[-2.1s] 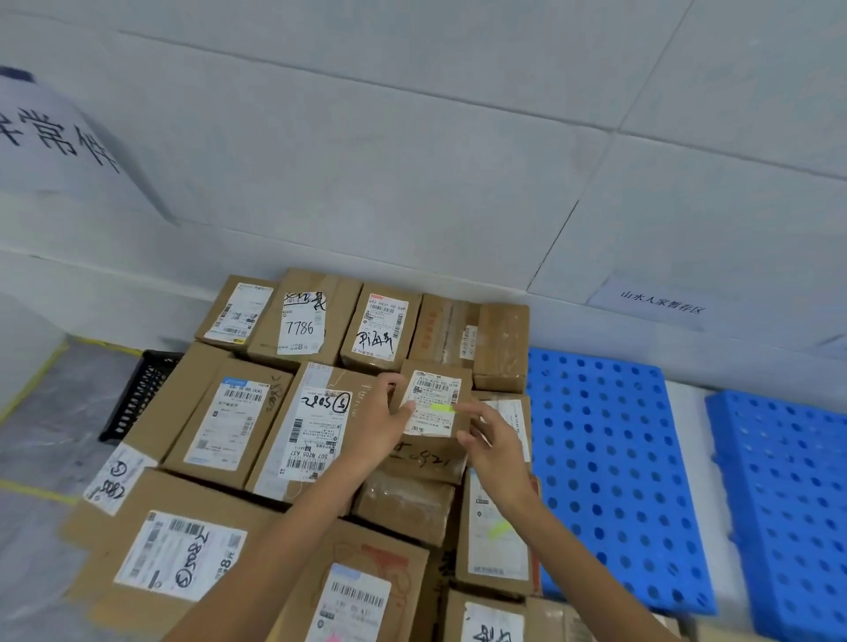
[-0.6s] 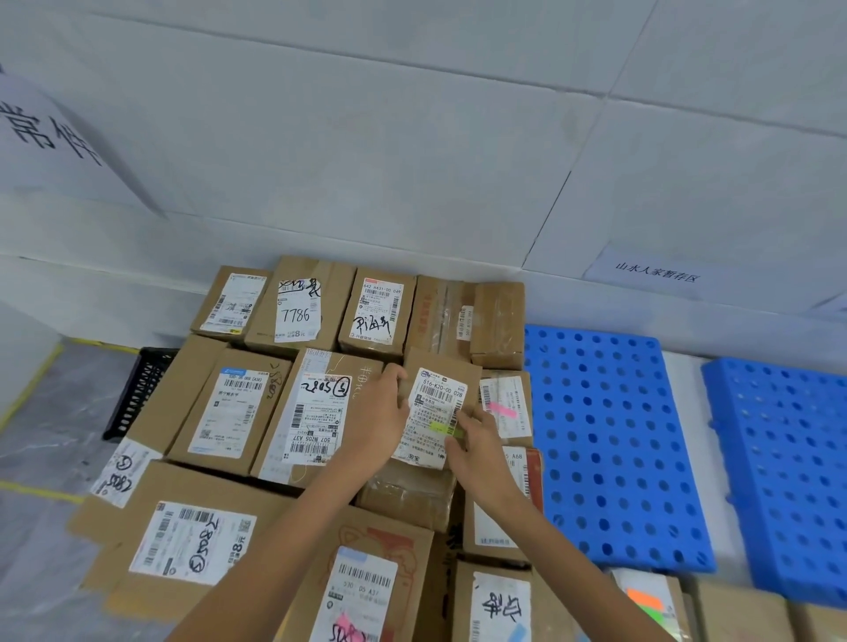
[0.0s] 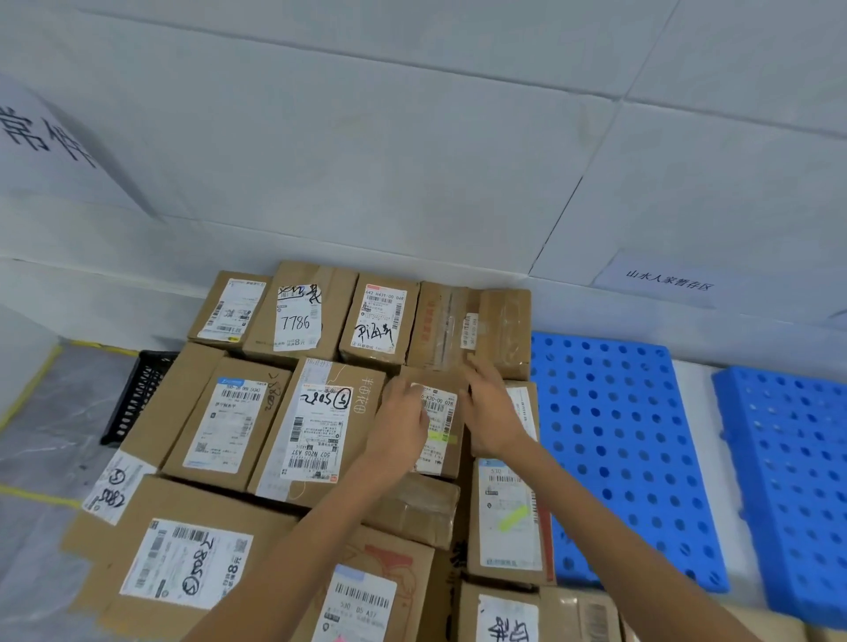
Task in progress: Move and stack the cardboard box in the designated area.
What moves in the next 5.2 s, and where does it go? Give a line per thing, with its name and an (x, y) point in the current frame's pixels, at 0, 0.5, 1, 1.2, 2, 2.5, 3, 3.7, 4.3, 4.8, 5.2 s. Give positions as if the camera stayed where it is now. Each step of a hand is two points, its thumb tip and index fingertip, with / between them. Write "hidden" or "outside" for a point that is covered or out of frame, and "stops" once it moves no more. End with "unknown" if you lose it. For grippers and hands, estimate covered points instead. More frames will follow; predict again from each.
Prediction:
small plain brown box: (506, 331) (537, 324) (513, 351) stops
taped cardboard box with red print: (443, 326) (451, 319) (452, 314) (457, 317) (678, 336) outside outside outside outside stops
pack of colored sticky tabs: hidden hidden hidden hidden outside outside outside (666, 591) (665, 562) outside outside
left hand: (421, 400)/(427, 384) (441, 363)/(443, 336) (452, 350)/(442, 315) (444, 331)/(440, 307) (564, 313)/(554, 281) outside outside/(647, 597) (668, 611)/(638, 571) (668, 584)/(651, 548) outside outside
right hand: (463, 388)/(452, 358) (527, 366)/(527, 349) (461, 347)/(462, 341) (472, 345)/(471, 338) (691, 348)/(697, 311) outside outside outside outside outside outside

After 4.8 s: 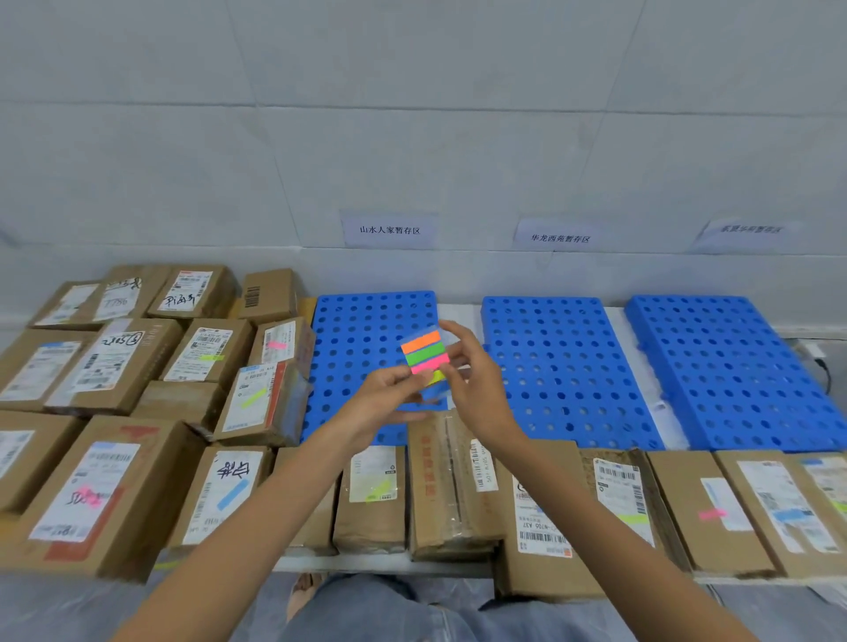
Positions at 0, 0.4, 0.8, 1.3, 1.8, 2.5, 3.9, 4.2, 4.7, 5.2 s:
pack of colored sticky tabs: (427, 359) (443, 366) (438, 368) (435, 380) (432, 388) (440, 396) (427, 413) (429, 426) (370, 481) (360, 479)
left hand: (436, 374)/(439, 373) (450, 389)/(457, 383) (453, 392)/(456, 396) (452, 403)/(458, 399) (451, 409)/(455, 402) (432, 385)/(453, 400) (429, 417)/(435, 402) (424, 429)/(428, 410) (361, 481)/(362, 480) (425, 445)/(420, 443)
right hand: (441, 362)/(440, 323) (460, 364)/(454, 346) (451, 372)/(449, 348) (448, 382)/(445, 363) (447, 385)/(441, 377) (435, 394)/(439, 387) (432, 404)/(435, 408) (450, 393)/(449, 398) (465, 454)/(465, 454) (484, 451)/(480, 431)

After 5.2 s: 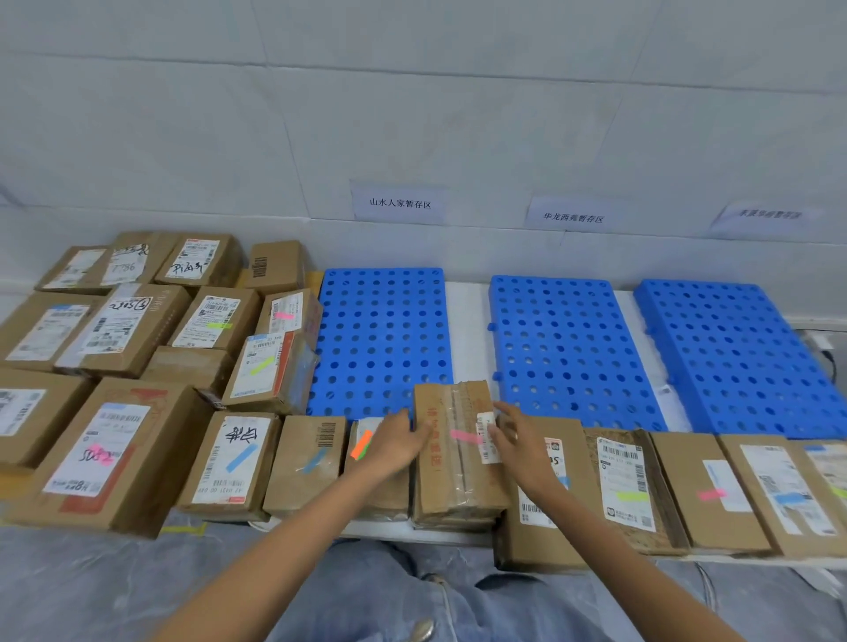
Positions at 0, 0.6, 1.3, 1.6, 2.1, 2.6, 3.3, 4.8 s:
taped cardboard box with red print: (459, 450) (324, 304) (238, 232) (251, 240) (265, 249) stops
pack of colored sticky tabs: (367, 445) (367, 445) (367, 445) (367, 445) (367, 445) (367, 445) (367, 445) (396, 350)
cardboard box with white tape strip marked 2805: (122, 327) (122, 327) (122, 327) (122, 327) (128, 327) (72, 250) (437, 368) (438, 456)
left hand: (432, 417)/(427, 416) (299, 291)/(290, 268) (203, 230)/(212, 221) (179, 244)/(189, 232) (80, 329)/(87, 315) (20, 246)/(14, 230) (395, 364)/(385, 352) (397, 341)/(407, 329)
right hand: (490, 425)/(487, 406) (356, 294)/(358, 256) (251, 217)/(264, 210) (257, 240)/(252, 223) (131, 326)/(135, 314) (113, 256)/(99, 239) (457, 361)/(460, 351) (427, 356)/(420, 327)

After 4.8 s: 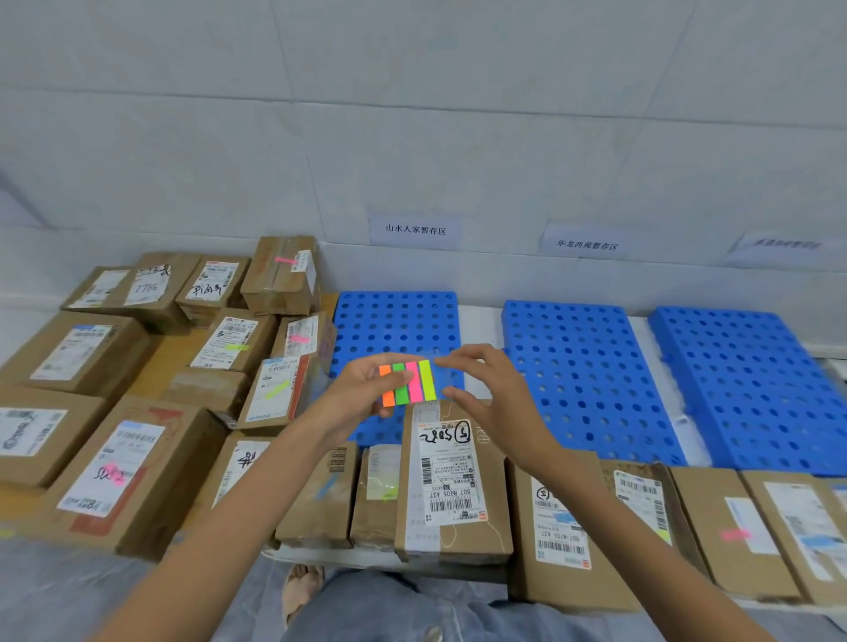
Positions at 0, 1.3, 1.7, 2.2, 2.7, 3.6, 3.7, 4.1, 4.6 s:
pack of colored sticky tabs: (414, 383) (434, 421) (437, 426) (429, 430) (425, 422) (423, 425) (424, 425) (426, 432) (412, 440)
left hand: (415, 373)/(425, 361) (436, 407)/(445, 395) (438, 412)/(449, 400) (431, 416)/(442, 403) (428, 403)/(437, 389) (422, 410)/(431, 397) (422, 409)/(433, 397) (426, 415)/(437, 405) (414, 424)/(426, 414)
right hand: (445, 389)/(438, 359) (456, 425)/(456, 394) (459, 429)/(459, 403) (454, 429)/(454, 416) (450, 424)/(446, 406) (461, 425)/(461, 420) (478, 426)/(458, 419) (462, 426)/(458, 425) (468, 404)/(466, 404)

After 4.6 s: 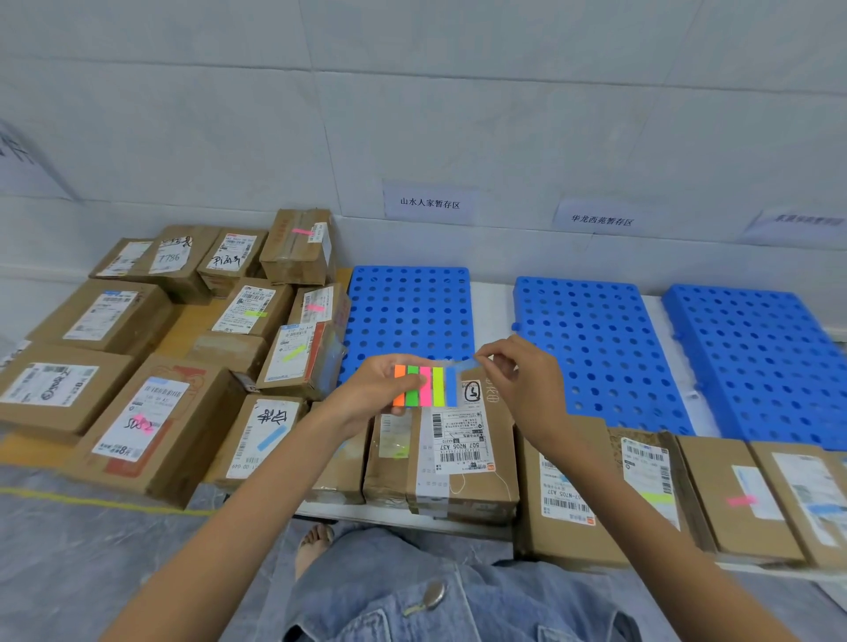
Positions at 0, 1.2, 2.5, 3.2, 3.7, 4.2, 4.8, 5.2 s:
pack of colored sticky tabs: (425, 387) (382, 445) (382, 445) (382, 445) (382, 445) (382, 445) (382, 445) (391, 441)
cardboard box with white tape strip marked 2805: (461, 443) (419, 365) (158, 288) (165, 311) stops
wide cardboard box with label marked 2805: (53, 387) (53, 387) (53, 387) (44, 377) outside (68, 252) (455, 381) (464, 401)
left hand: (426, 377)/(438, 368) (395, 342)/(382, 317) (127, 254)/(137, 253) outside outside (25, 260)/(22, 259) (407, 368)/(412, 365) (386, 438)/(384, 403)
right hand: (479, 359)/(477, 359) (444, 350)/(447, 313) (173, 273)/(181, 256) (84, 334)/(79, 344) (33, 343)/(1, 341) (125, 256)/(94, 223) (474, 372)/(470, 348) (479, 404)/(484, 367)

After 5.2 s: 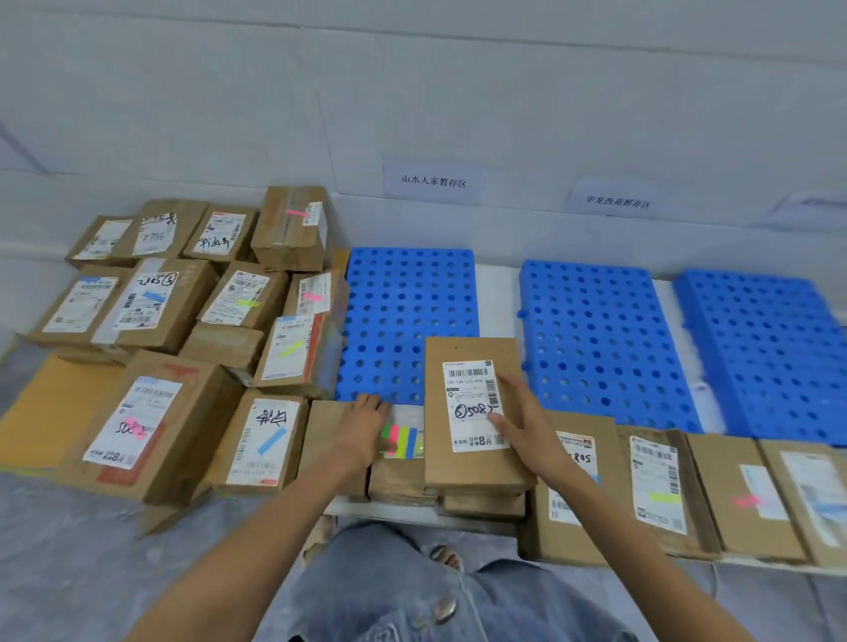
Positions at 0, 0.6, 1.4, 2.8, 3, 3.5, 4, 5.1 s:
pack of colored sticky tabs: (396, 441) (429, 351) (485, 376) (469, 391) (466, 391) (414, 394) (390, 447) (289, 431)
wide cardboard box with label marked 2805: (475, 410) (477, 420) (477, 420) (477, 420) (477, 420) (477, 420) (477, 420) (44, 305)
left hand: (390, 438)/(388, 400) (424, 345)/(424, 341) (471, 342)/(486, 355) (482, 370)/(486, 378) (474, 386)/(480, 380) (415, 394)/(418, 381) (379, 432)/(373, 420) (57, 311)/(28, 298)
right hand: (489, 411)/(496, 371) (485, 358)/(481, 328) (478, 378)/(482, 346) (471, 378)/(471, 380) (472, 375)/(468, 379) (512, 334)/(509, 342) (482, 415)/(471, 414) (123, 277)/(135, 245)

